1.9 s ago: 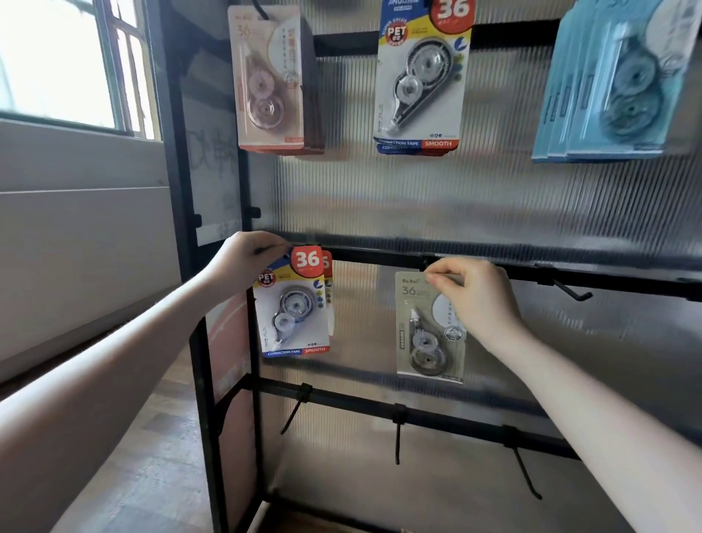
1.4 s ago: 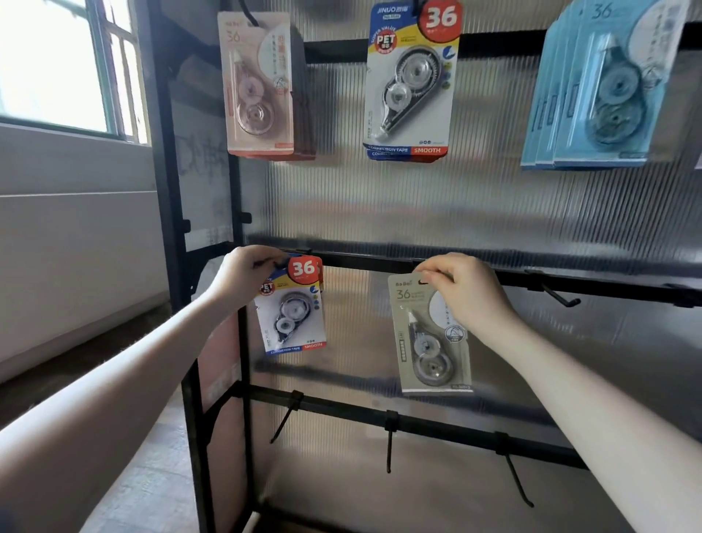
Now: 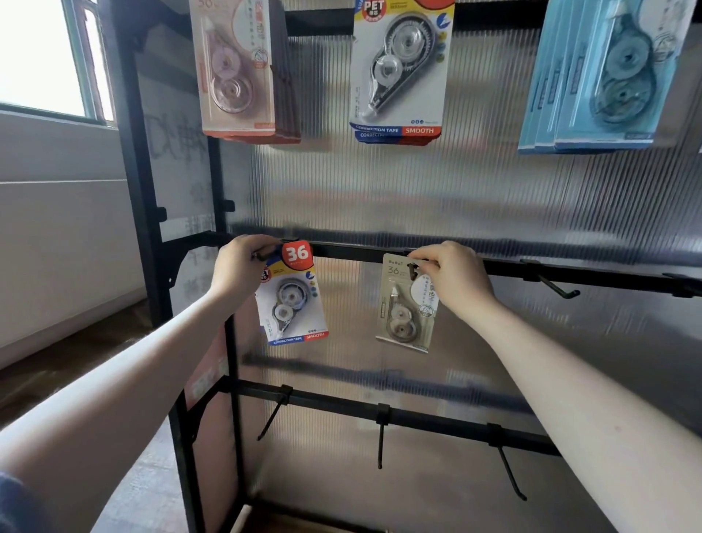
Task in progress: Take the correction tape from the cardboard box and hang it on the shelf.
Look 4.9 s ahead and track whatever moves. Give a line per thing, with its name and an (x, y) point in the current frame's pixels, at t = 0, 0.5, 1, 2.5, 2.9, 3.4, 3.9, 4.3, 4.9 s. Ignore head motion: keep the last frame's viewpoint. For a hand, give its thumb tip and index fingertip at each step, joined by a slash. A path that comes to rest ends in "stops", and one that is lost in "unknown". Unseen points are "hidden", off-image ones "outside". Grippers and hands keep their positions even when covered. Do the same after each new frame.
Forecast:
blue correction tape in red-blue 36 pack: hidden hidden hidden outside outside outside outside outside (342, 495)
beige correction tape pack: hidden hidden hidden outside outside outside outside outside (446, 439)
left hand: (257, 255)/(276, 242) (256, 268)/(252, 239) (350, 457)/(344, 427) outside outside outside outside outside (343, 444)/(336, 443)
right hand: (424, 258)/(410, 253) (458, 283)/(445, 255) (489, 469)/(475, 440) outside outside outside outside outside (453, 396)/(450, 402)

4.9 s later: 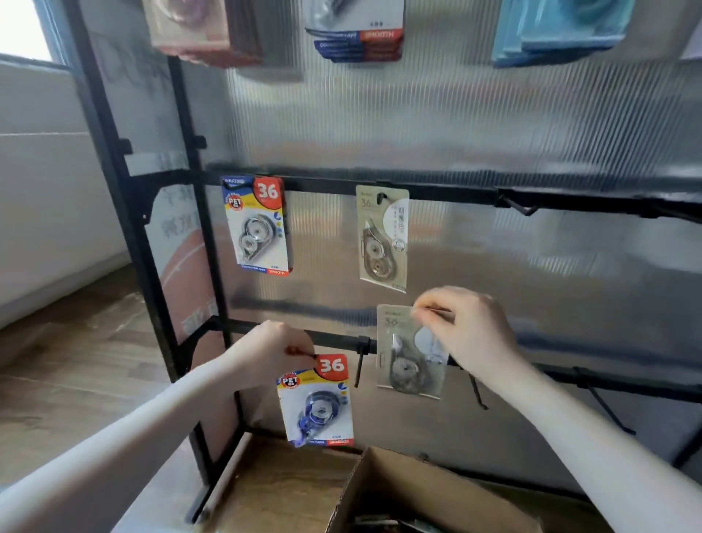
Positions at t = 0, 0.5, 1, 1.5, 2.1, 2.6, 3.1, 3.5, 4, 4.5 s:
blue correction tape in red-blue 36 pack: (317, 401) (261, 380) (280, 381) (293, 386) (336, 378) (439, 275) outside hidden outside outside
beige correction tape pack: (411, 352) (379, 240) (389, 252) (375, 238) stops
left hand: (317, 359)/(312, 359) (264, 337)/(263, 337) (282, 340)/(281, 337) (294, 345)/(293, 345) (337, 339)/(334, 339) (433, 241)/(425, 246) outside unknown
right hand: (415, 310)/(412, 316) (379, 177)/(371, 183) (387, 186)/(374, 181) (386, 187)/(377, 182) (440, 227)/(442, 197) (527, 217)/(524, 209) outside outside outside outside

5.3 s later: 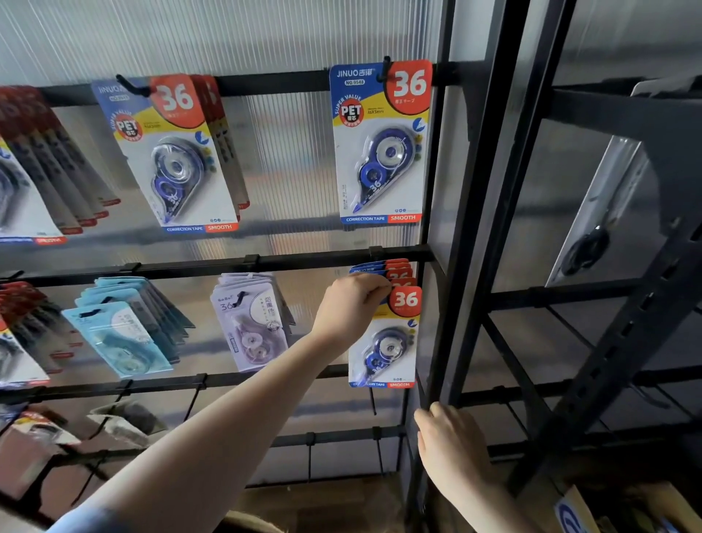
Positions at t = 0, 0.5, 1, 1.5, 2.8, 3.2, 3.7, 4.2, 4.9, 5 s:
blue correction tape in red-blue 36 pack: (385, 339) (398, 334) (389, 321) (382, 322) hidden hidden hidden hidden hidden hidden
left hand: (386, 285)/(388, 287) (377, 286)/(385, 283) (375, 282)/(379, 271) (289, 384)/(291, 364) outside outside outside outside outside outside
right hand: (434, 465)/(428, 448) (427, 464)/(421, 451) (423, 479)/(421, 460) (363, 485)/(359, 462) outside outside outside outside outside outside

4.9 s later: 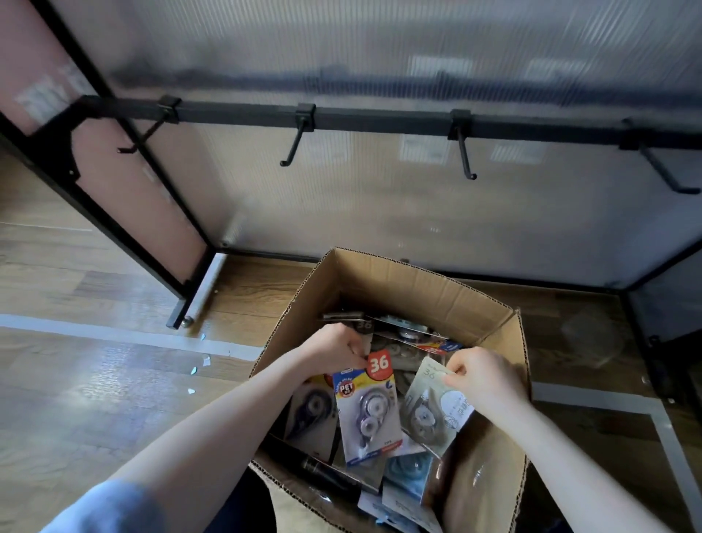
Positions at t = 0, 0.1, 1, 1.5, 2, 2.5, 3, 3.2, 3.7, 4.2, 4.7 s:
grey correction tape in red-blue 36 pack: (366, 408) (365, 399) (216, 108) outside outside outside outside outside outside outside outside
beige correction tape pack: (437, 407) (438, 398) (413, 130) outside outside outside outside outside outside stops
left hand: (368, 361)/(362, 359) (367, 357)/(363, 352) outside outside outside outside outside outside outside outside outside
right hand: (442, 368)/(452, 378) (438, 363)/(450, 373) outside unknown

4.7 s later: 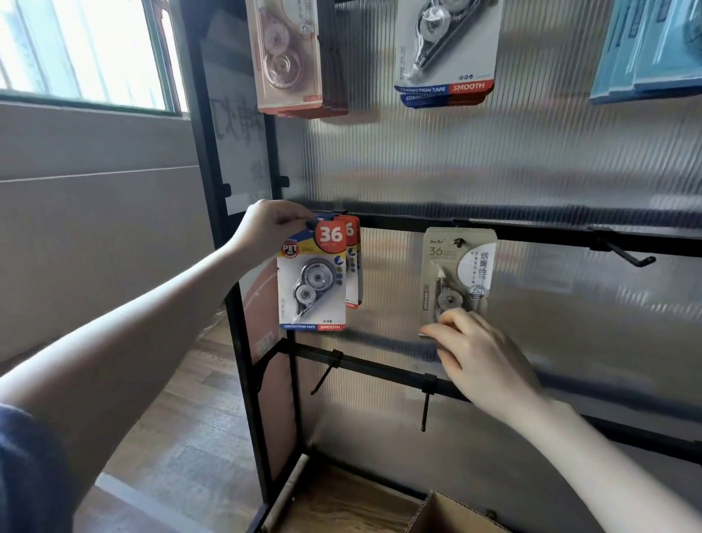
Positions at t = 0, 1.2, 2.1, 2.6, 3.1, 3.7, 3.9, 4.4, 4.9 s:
grey correction tape in red-blue 36 pack: (311, 275) (320, 256) stops
blue correction tape in red-blue 36 pack: hidden outside outside outside outside outside outside outside (373, 432)
beige correction tape pack: hidden outside outside outside outside outside outside outside (472, 404)
left hand: (299, 221)/(313, 215) (416, 512)/(407, 476) outside outside outside outside outside (419, 493)/(413, 485) (370, 373)/(368, 369)
right hand: (448, 356)/(428, 336) outside outside outside outside outside outside (503, 530)/outside (468, 345)/(465, 347)

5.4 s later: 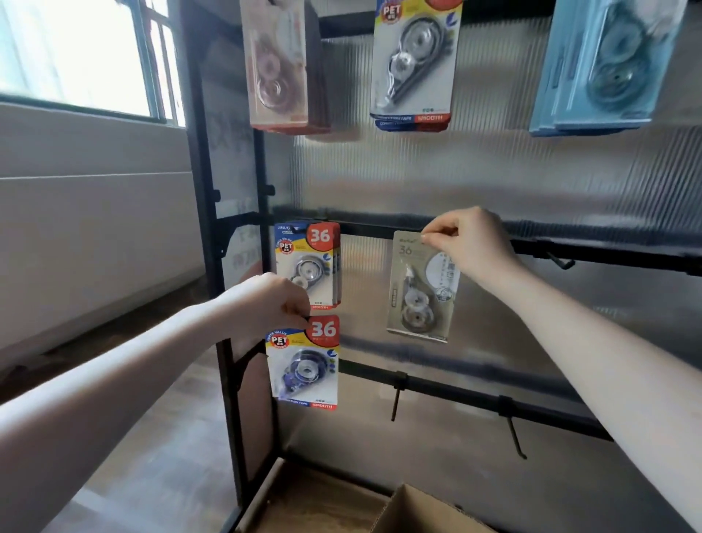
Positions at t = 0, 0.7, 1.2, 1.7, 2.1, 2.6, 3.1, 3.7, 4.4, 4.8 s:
blue correction tape in red-blue 36 pack: (304, 362) (326, 351) (393, 288) outside outside outside outside outside outside outside
left hand: (310, 322)/(310, 317) (319, 302)/(322, 299) (383, 236)/(387, 235) outside outside outside outside outside outside outside
right hand: (422, 234)/(419, 233) (423, 235)/(418, 236) (490, 237)/(486, 232) outside outside outside outside outside outside outside

